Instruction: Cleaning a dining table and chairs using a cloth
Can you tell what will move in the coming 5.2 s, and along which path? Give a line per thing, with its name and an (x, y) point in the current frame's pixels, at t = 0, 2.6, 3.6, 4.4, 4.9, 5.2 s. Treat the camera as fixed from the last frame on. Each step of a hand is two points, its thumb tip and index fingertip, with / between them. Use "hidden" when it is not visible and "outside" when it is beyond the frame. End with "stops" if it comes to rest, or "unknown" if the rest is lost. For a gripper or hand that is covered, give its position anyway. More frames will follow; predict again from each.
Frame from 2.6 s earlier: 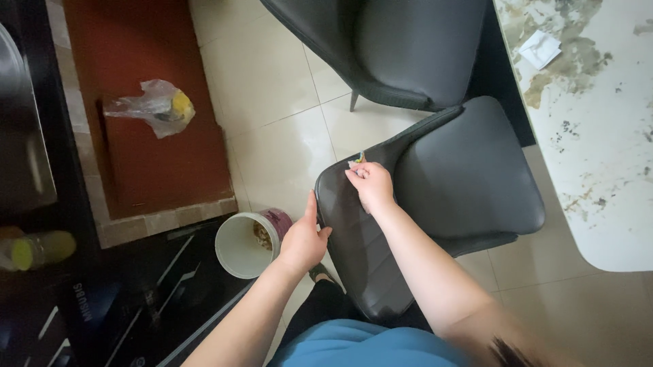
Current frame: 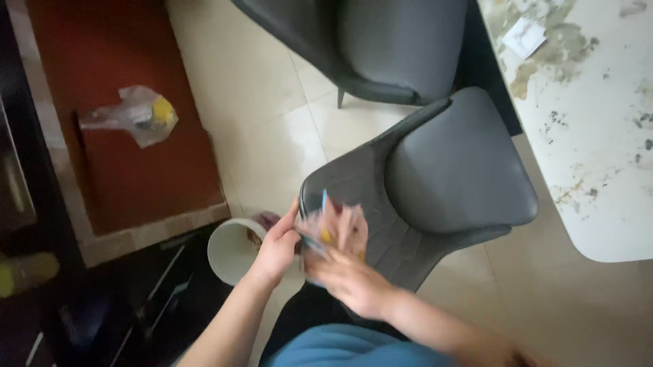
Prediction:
pink and blue patterned cloth: (335, 230) (460, 122) (483, 193) (396, 189) (334, 171) (352, 158)
left hand: (296, 232)/(299, 201) (302, 216)/(306, 197) (297, 188)/(301, 191) (328, 186)/(330, 169) (305, 185)/(299, 156) (308, 184)/(301, 156)
right hand: (325, 269)/(318, 243) (460, 132)/(462, 115) (462, 180)/(485, 184) (388, 186)/(386, 187) (321, 192)/(313, 170) (332, 180)/(328, 167)

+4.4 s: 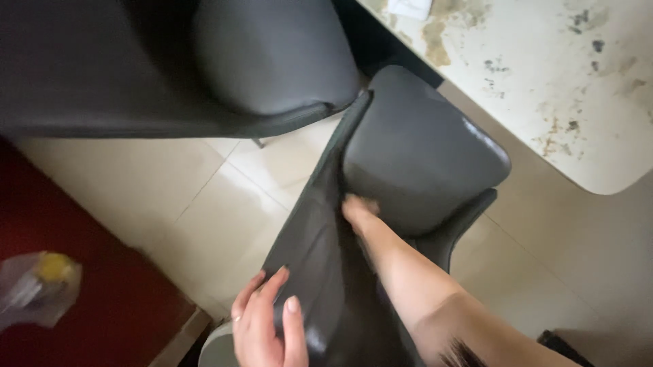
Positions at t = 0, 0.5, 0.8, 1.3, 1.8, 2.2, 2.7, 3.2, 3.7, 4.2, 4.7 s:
pink and blue patterned cloth: (365, 206) (287, 262) (300, 230) (305, 214) (291, 230) (289, 230) (285, 233) (289, 233) (289, 229) (299, 231) (294, 225)
left hand: (288, 301)/(279, 271) (253, 337)/(224, 292) (258, 327)/(228, 290) (258, 319)/(226, 288) (256, 318)/(225, 287) (258, 315)/(228, 287) (259, 314)/(229, 286) (260, 314)/(230, 286) (260, 313)/(230, 284) (254, 319)/(221, 286) (254, 322)/(221, 288)
right hand: (356, 208)/(355, 210) (286, 300)/(260, 277) (291, 272)/(277, 257) (317, 231)/(307, 217) (285, 260)/(284, 250) (292, 255)/(290, 248) (287, 264)/(296, 254) (290, 259)/(285, 253) (293, 254)/(292, 244) (300, 251)/(287, 240) (302, 253)/(287, 239)

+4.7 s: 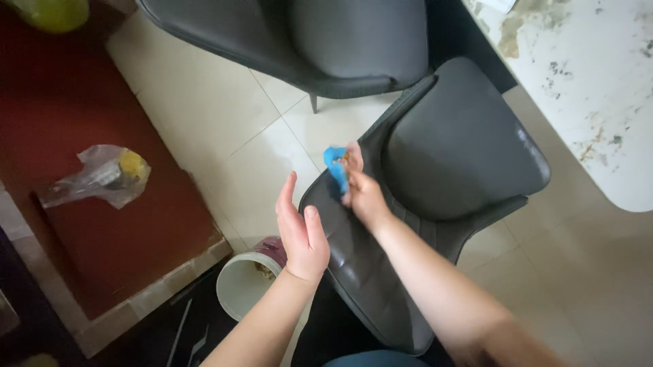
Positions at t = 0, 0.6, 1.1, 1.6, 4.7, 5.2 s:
pink and blue patterned cloth: (343, 166) (378, 168) (319, 112) (282, 14) (362, 26) (319, 40)
left hand: (309, 208)/(291, 178) (313, 209)/(300, 178) (244, 109)/(243, 82) outside unknown
right hand: (342, 191)/(334, 176) (375, 193)/(372, 188) (346, 105)/(339, 97) (308, 17)/(320, 1) (353, 34)/(359, 37) (321, 57)/(315, 48)

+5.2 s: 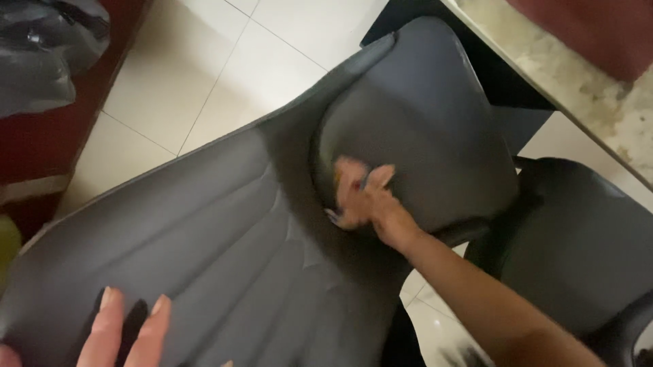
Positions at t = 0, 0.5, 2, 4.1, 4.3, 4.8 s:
pink and blue patterned cloth: (357, 189) (489, 198) (283, 218) (287, 337) outside (388, 265)
dark grey leather dining chair: (318, 204) (318, 204) (318, 204) (318, 204) (318, 204) (328, 219)
right hand: (370, 210)/(357, 202) (465, 226)/(465, 218) (289, 273)/(273, 258) outside outside (399, 283)/(380, 266)

